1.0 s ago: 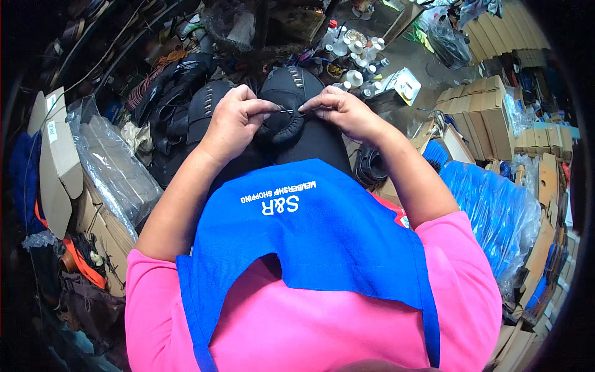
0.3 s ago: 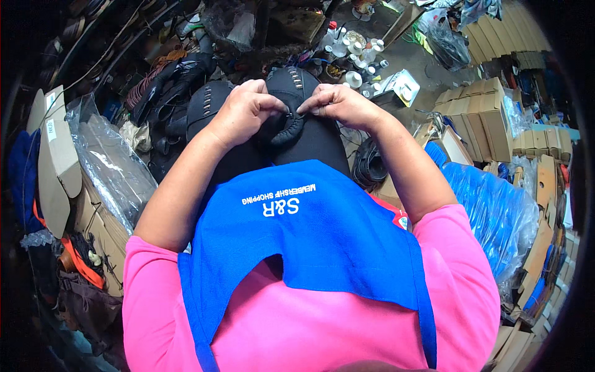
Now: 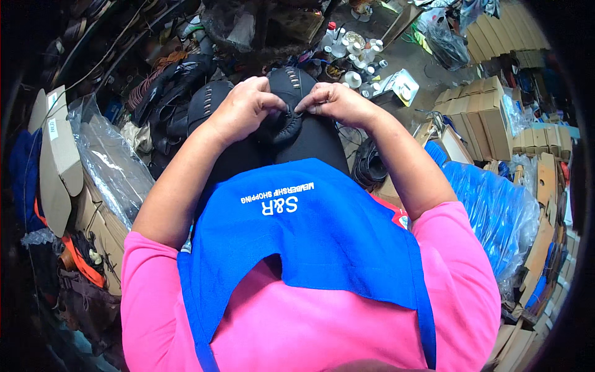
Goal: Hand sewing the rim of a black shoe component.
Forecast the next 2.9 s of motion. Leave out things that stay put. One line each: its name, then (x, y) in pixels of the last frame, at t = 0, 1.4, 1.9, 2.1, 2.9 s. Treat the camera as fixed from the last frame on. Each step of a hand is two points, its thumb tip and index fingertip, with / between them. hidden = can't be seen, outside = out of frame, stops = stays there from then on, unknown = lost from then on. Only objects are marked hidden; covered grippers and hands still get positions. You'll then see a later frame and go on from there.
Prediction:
sewing needle with black thread: hidden (285, 112) (290, 111) (300, 110) (311, 105)
left hand: (270, 110)/(282, 107) (265, 120)/(274, 111) (270, 118)/(279, 108) (282, 118)/(283, 108) (276, 119)/(274, 112)
right hand: (310, 114)/(298, 111) (310, 122)/(301, 108) (310, 120)/(300, 109) (307, 118)/(297, 108) (318, 123)/(322, 119)

